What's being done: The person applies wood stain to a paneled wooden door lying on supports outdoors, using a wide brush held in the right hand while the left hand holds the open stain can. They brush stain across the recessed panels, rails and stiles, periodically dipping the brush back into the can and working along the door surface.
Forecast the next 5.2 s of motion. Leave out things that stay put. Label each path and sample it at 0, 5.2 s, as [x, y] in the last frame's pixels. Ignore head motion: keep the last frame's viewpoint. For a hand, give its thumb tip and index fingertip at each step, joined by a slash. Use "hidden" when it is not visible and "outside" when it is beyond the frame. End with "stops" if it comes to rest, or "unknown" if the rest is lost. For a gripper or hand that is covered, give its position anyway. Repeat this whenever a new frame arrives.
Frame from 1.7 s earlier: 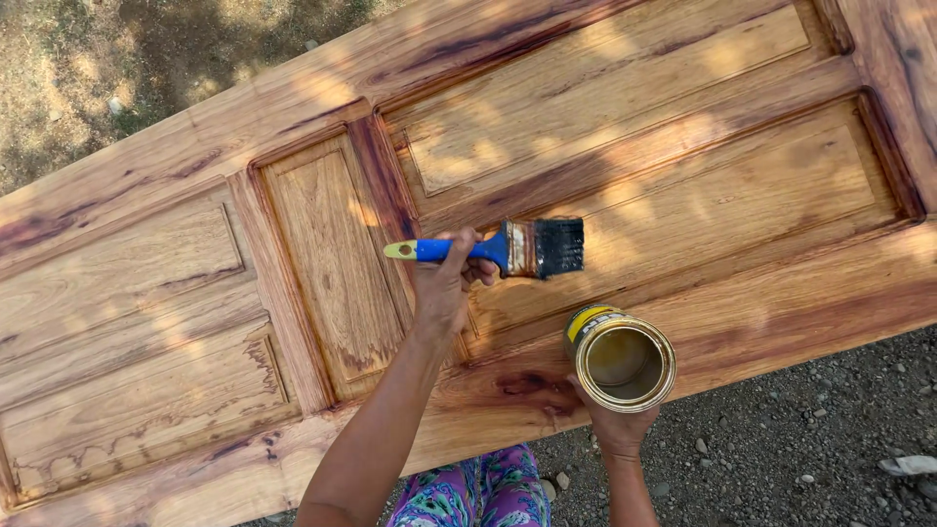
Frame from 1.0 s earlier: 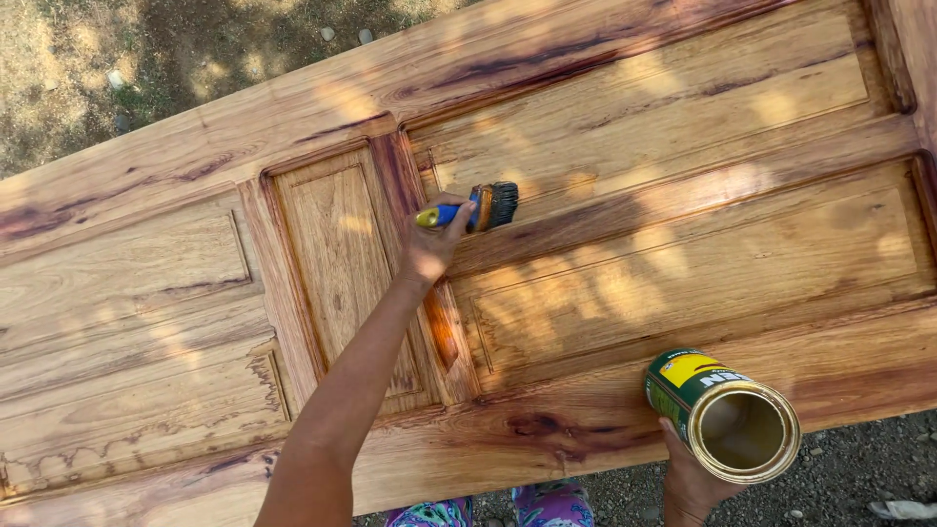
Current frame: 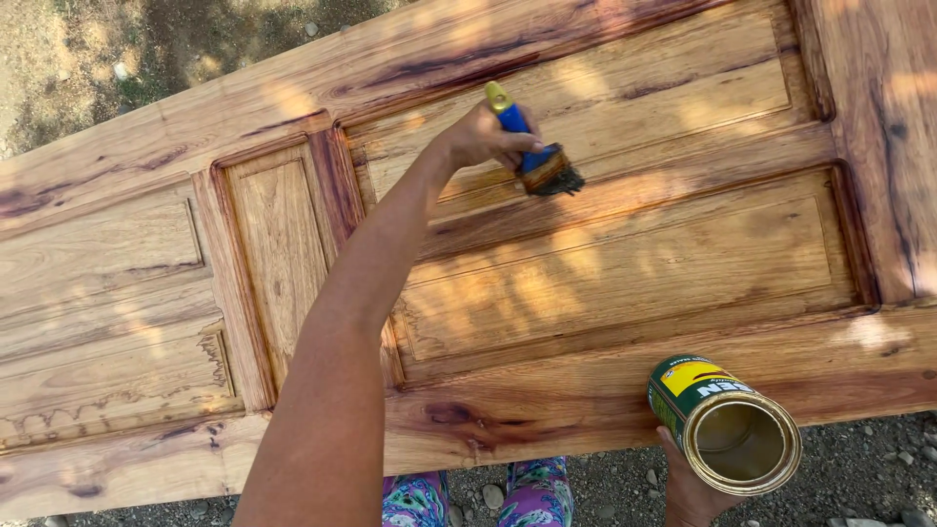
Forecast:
blue-handled paintbrush: [530, 146] [485, 122]
left hand: [541, 145]/[537, 141] [488, 115]/[486, 117]

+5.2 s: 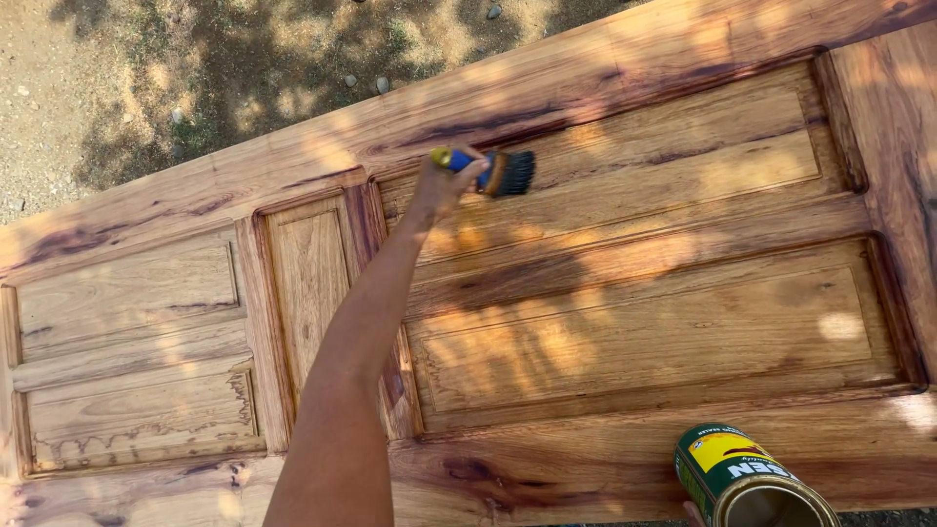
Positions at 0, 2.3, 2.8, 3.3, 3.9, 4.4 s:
blue-handled paintbrush: [486, 170] [365, 235] [362, 264] [383, 224] [643, 212] [543, 281]
green and yellow stain can: hidden hidden hidden hidden [756, 487] [738, 504]
left hand: [489, 164]/[488, 165] [363, 227]/[360, 227] [359, 254]/[359, 254] [374, 215]/[375, 215] [637, 209]/[633, 212] [551, 279]/[554, 276]

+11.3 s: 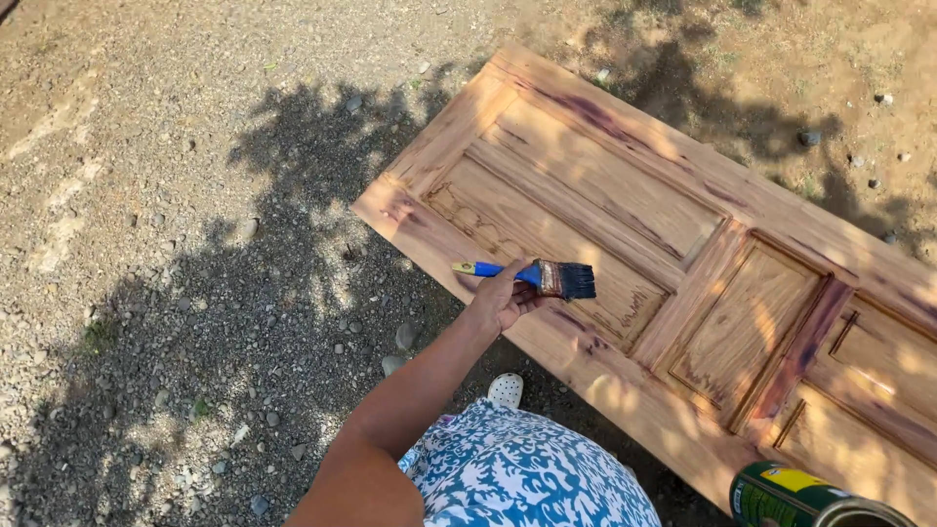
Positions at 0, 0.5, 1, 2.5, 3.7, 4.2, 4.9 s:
blue-handled paintbrush: [530, 275] [572, 235] [682, 348] [885, 423] [882, 486] [880, 457] outside
left hand: [523, 254]/[532, 270] [565, 224]/[567, 230] [696, 337]/[694, 331] [871, 429]/[877, 434] [875, 504]/[870, 500] [878, 466]/[881, 466] outside

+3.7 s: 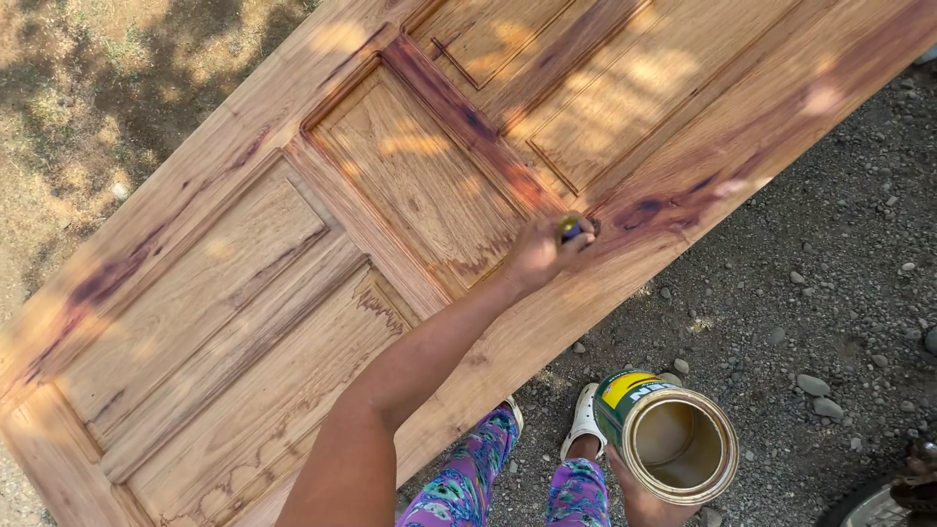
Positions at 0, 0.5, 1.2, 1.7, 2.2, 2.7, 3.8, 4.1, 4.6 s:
blue-handled paintbrush: [577, 230] [546, 216] [527, 103] [508, 126] [530, 149] [532, 137] [557, 309] [538, 335] [398, 463]
green and yellow stain can: [668, 436] [650, 410] [704, 362] [728, 348] [730, 341] [726, 344] [723, 337] [715, 348] [683, 398]
left hand: [595, 246]/[591, 248] [555, 223]/[555, 218] [535, 112]/[520, 109] [516, 118]/[495, 115] [546, 149]/[526, 158] [541, 140]/[532, 135] [565, 297]/[557, 309] [541, 320]/[532, 331] [409, 457]/[399, 454]
right hand: [607, 450]/[686, 417] [594, 430]/[664, 399] [654, 397]/[722, 351] [677, 384]/[743, 334] [684, 380]/[741, 332] [676, 382]/[747, 332] [677, 377]/[744, 322] [669, 385]/[729, 331] [636, 434]/[719, 402]

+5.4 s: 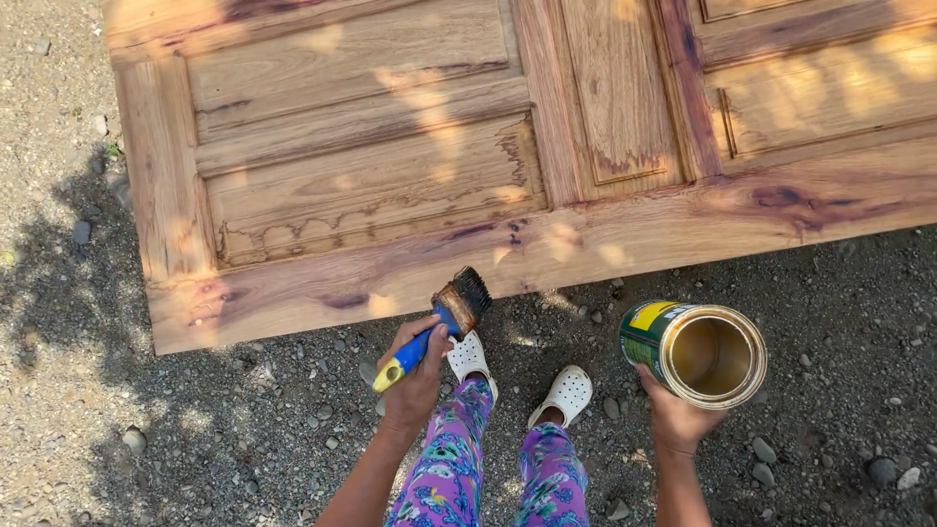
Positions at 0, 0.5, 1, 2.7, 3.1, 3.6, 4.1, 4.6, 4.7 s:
blue-handled paintbrush: [436, 326] [429, 358] [430, 363] [349, 298] [365, 272] [356, 271] [364, 269] [356, 256] [356, 258]
green and yellow stain can: [694, 353] [711, 223] [708, 208] [682, 201] [682, 201] [704, 189] [717, 141] [646, 172] [643, 173]
left hand: [450, 332]/[446, 318] [417, 359]/[418, 351] [418, 367]/[423, 352] [316, 312]/[346, 295] [338, 272]/[357, 271] [337, 264]/[350, 271] [343, 265]/[358, 266] [339, 250]/[352, 252] [340, 253]/[352, 255]
right hand: [643, 369]/[715, 342] [662, 242]/[741, 220] [662, 229]/[732, 203] unknown

